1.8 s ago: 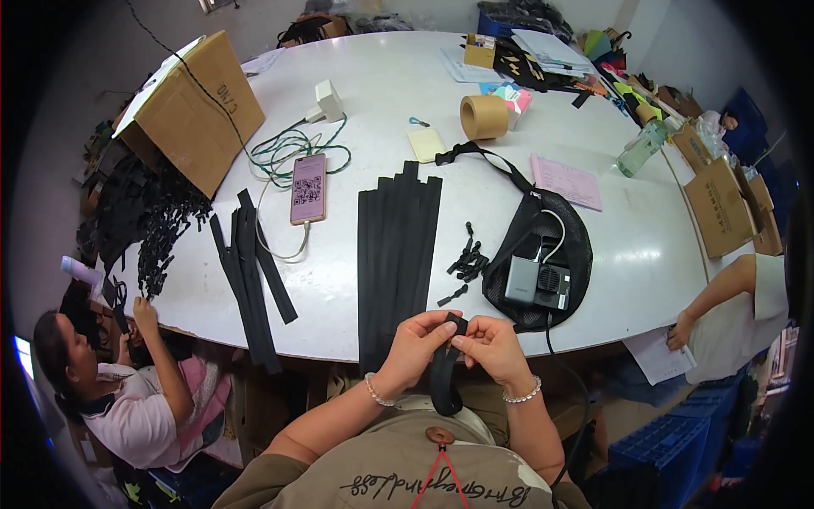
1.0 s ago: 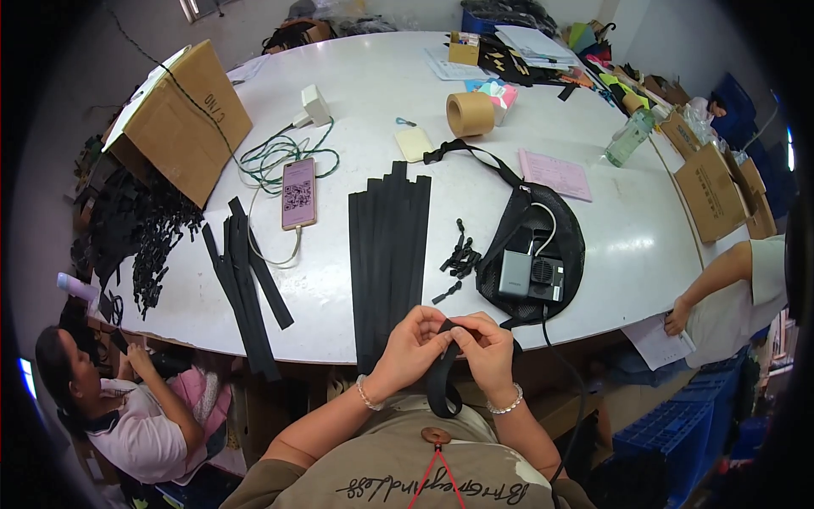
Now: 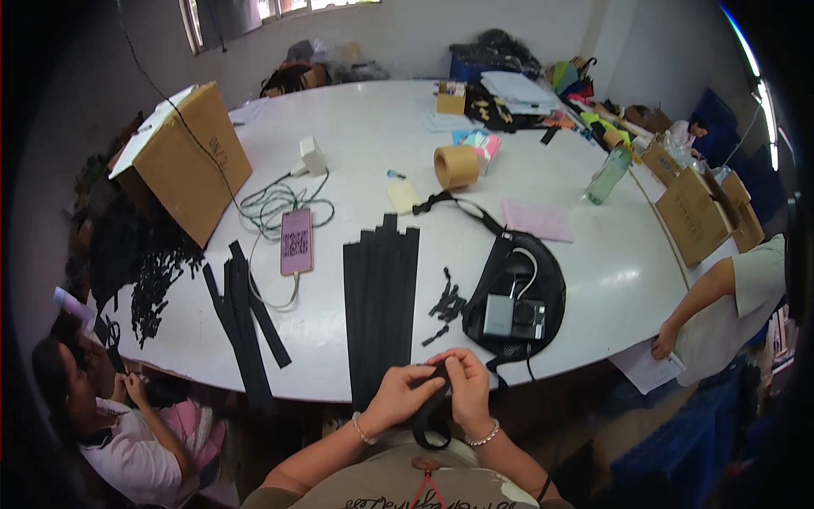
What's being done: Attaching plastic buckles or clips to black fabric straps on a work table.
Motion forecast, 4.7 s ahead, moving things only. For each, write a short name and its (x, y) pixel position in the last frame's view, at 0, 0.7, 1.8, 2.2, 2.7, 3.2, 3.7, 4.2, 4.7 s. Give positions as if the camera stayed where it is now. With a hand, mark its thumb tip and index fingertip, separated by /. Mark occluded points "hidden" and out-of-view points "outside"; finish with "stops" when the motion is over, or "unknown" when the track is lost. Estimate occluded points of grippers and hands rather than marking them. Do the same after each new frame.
black zipper slider with pull tab: hidden (440, 363) (442, 371) (440, 374) (438, 372) (446, 375) (444, 379) (438, 369) (438, 376)
left hand: (442, 385)/(445, 379) (443, 379)/(444, 377) (437, 384)/(436, 380) (436, 385)/(432, 384) (437, 384)/(434, 384) (442, 385)/(439, 384) (442, 390)/(440, 388) (436, 379)/(442, 362) (434, 381)/(444, 369)
right hand: (451, 360)/(443, 358) (457, 368)/(451, 357) (456, 374)/(451, 365) (453, 378)/(446, 371) (460, 375)/(462, 354) (463, 373)/(461, 360) (455, 382)/(453, 373) (456, 380)/(448, 387) (452, 386)/(460, 399)

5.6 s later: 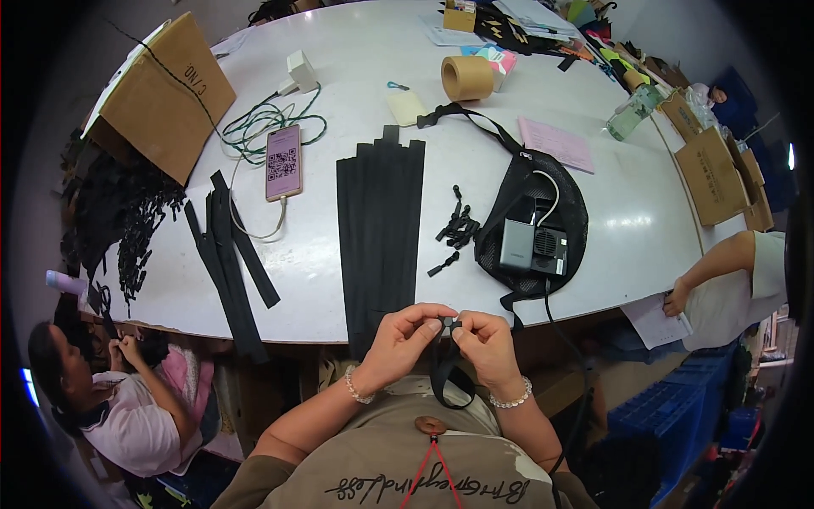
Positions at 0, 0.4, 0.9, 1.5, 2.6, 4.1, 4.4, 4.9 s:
black zipper strip: (440, 378) (439, 375) (439, 373) (440, 377) (459, 383) (457, 390) (460, 395) (461, 397)
left hand: (440, 324)/(454, 316) (440, 321)/(454, 313) (438, 321)/(451, 310) (435, 328)/(447, 315) (444, 341)/(453, 329) (449, 351)/(458, 338) (454, 354)/(461, 339) (459, 355)/(466, 338)
right hand: (453, 332)/(465, 345) (455, 329)/(463, 343) (473, 327)/(471, 334) (453, 334)/(448, 338) (458, 338)/(459, 348) (466, 348)/(467, 344) (470, 348)/(470, 357) (472, 346)/(469, 359)

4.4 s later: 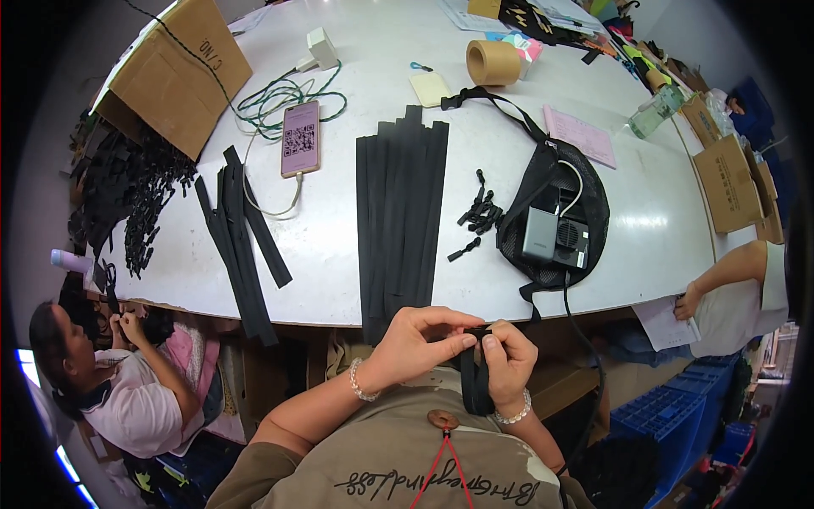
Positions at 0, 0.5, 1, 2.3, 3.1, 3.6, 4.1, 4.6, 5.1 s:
black zipper slider with pull tab: hidden hidden hidden (477, 308) (474, 319) hidden hidden hidden (457, 336)
left hand: (471, 343)/(479, 328) (476, 344)/(483, 327) (473, 336)/(477, 318) (472, 328)/(479, 311) (470, 328)/(478, 314) (470, 332)/(477, 318) (470, 340)/(474, 322) (458, 339)/(463, 340) (446, 342)/(453, 341)
right hand: (488, 338)/(487, 347) (489, 336)/(485, 349) (487, 334)/(483, 345) (484, 322)/(482, 326) (485, 324)/(480, 330) (485, 327)/(480, 334) (486, 337)/(482, 347) (477, 339)/(471, 347) (467, 343)/(464, 346)

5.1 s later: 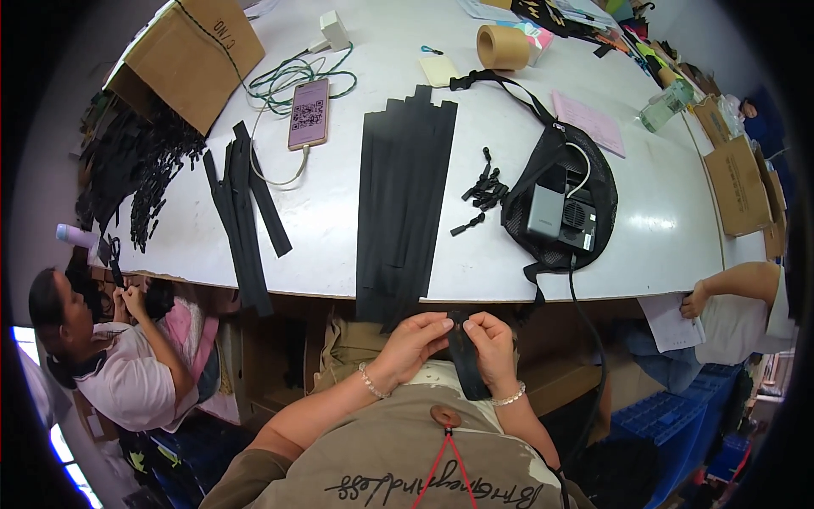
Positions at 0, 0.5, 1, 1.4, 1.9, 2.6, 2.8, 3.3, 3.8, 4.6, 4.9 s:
black zipper strip: (468, 369) (471, 367) (468, 367) (466, 367) (466, 365) (464, 349) (468, 340) (466, 333) (466, 334) (470, 368) (457, 319)
black zipper slider with pull tab: (458, 316) (465, 311) (466, 310) hidden hidden (479, 310) hidden hidden hidden hidden (471, 350)
left hand: (447, 321)/(453, 320) (454, 319)/(459, 320) (457, 316)/(458, 316) (456, 317)/(459, 316) (457, 316)/(462, 316) (470, 315)/(472, 303) (469, 301)/(474, 277) (463, 279)/(474, 262) (465, 270)/(458, 282) (463, 302)/(466, 319) (416, 230)/(422, 251)
right hand: (468, 324)/(465, 327) (473, 322)/(469, 322) (475, 316)/(473, 316) (476, 314)/(474, 318) (478, 314)/(475, 317) (487, 318)/(489, 312) (493, 303)/(489, 272) (473, 286)/(468, 279) (462, 294)/(453, 294) (472, 350)/(462, 348) (476, 353)/(472, 352)

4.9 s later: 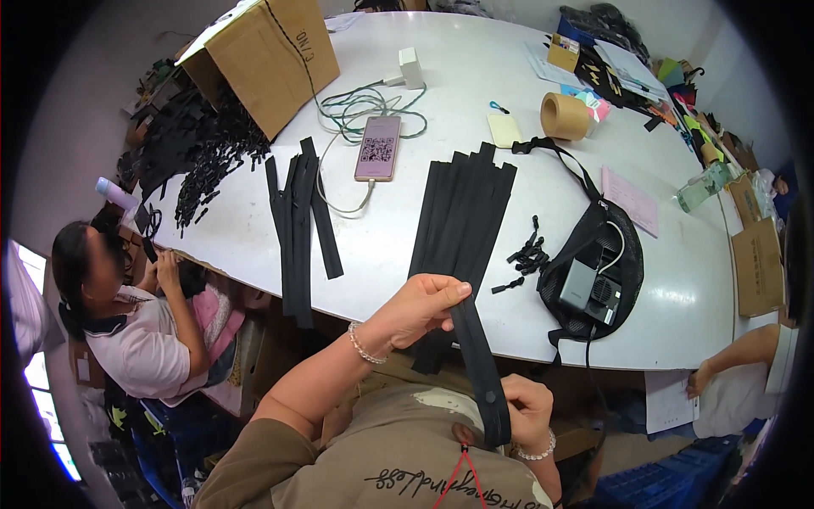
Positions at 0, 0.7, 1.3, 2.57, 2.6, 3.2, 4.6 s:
black zipper strip: (481, 366) (485, 357) (483, 359) (295, 230) (299, 232) (331, 240) (331, 240)
left hand: (465, 285)/(466, 303) (494, 324)/(505, 315) (498, 327)/(506, 321) (303, 213)/(278, 194) (310, 219)/(280, 197) (312, 209)/(294, 191) (491, 221)/(477, 199)
right hand: (494, 399)/(491, 398) (488, 372)/(484, 372) (485, 374)/(483, 367) (509, 356)/(507, 347) (512, 355)/(509, 347) (515, 342)/(513, 338) (512, 339)/(510, 333)

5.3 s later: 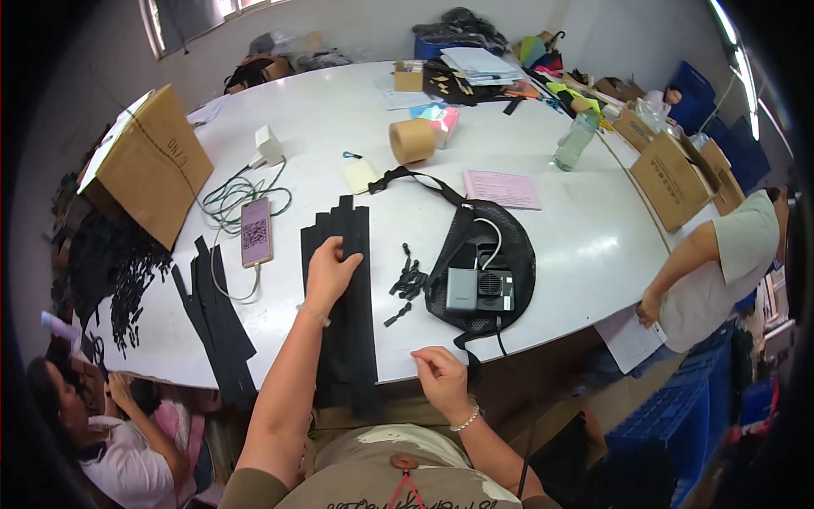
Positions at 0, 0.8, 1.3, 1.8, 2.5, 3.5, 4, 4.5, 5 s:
black zipper strip: (362, 299) (385, 416) (387, 424) (389, 418) (399, 434) (403, 438) (407, 439) stops
black zipper slider with pull tab: (398, 314) (398, 314) (398, 314) (398, 314) (412, 301) (416, 356) (418, 359) stops
left hand: (360, 262)/(345, 246) (410, 386)/(408, 375) (401, 360)/(405, 356) (389, 342)/(392, 344) (418, 309)/(412, 299) (412, 357)/(423, 345) (414, 363)/(425, 353) stops
right hand: (423, 360)/(420, 356) (416, 346)/(414, 341) (410, 364)/(408, 365) (420, 353)/(417, 352) (435, 358)/(434, 354) (433, 366)/(427, 361) (428, 369)/(423, 373) stops

